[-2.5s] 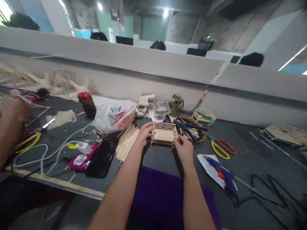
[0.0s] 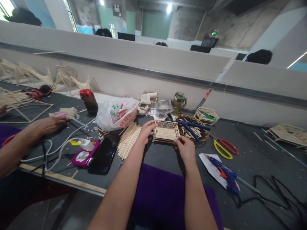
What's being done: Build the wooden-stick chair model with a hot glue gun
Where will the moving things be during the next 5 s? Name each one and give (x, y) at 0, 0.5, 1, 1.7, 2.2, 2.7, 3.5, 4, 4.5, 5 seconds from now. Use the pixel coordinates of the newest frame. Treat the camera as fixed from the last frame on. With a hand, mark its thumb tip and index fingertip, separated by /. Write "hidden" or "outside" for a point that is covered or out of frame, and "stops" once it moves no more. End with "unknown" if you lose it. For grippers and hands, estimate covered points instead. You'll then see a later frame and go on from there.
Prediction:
left hand: (159, 125)/(158, 122) (159, 125)/(158, 122) (158, 124)/(158, 121) (157, 123)/(156, 121) (155, 117)/(154, 116) (175, 135)/(173, 130) (177, 138)/(177, 132) stops
right hand: (175, 139)/(176, 143) (174, 139)/(175, 143) (174, 140)/(174, 142) (172, 141)/(172, 140) (170, 141)/(170, 139) (170, 141)/(169, 139) (172, 141)/(171, 138) (173, 141)/(170, 137) (174, 141)/(170, 139) (173, 141)/(170, 139)

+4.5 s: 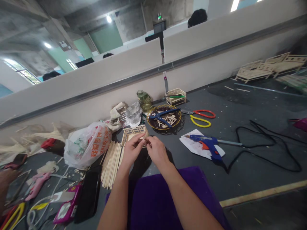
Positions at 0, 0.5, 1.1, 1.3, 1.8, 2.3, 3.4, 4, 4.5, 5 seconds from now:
blue hot glue gun: (208, 141) (208, 141) (208, 141) (208, 141) (208, 141) (208, 141) (208, 141) (208, 140) (211, 139) (168, 127)
right hand: (148, 143)/(145, 143) (148, 143)/(146, 143) (147, 143)/(145, 142) (147, 143)/(145, 143) (148, 145)/(145, 143) (149, 145)/(146, 143) (186, 140)/(183, 139) (210, 146)/(212, 147) (212, 148)/(218, 144) (164, 136)/(166, 129)

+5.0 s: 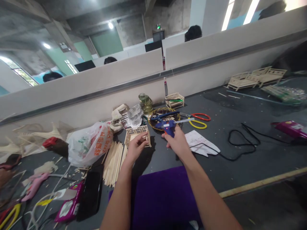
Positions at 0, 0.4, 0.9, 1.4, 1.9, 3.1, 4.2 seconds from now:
blue hot glue gun: (169, 127) (163, 127) stops
right hand: (166, 135)/(168, 129) (161, 132)/(161, 130) stops

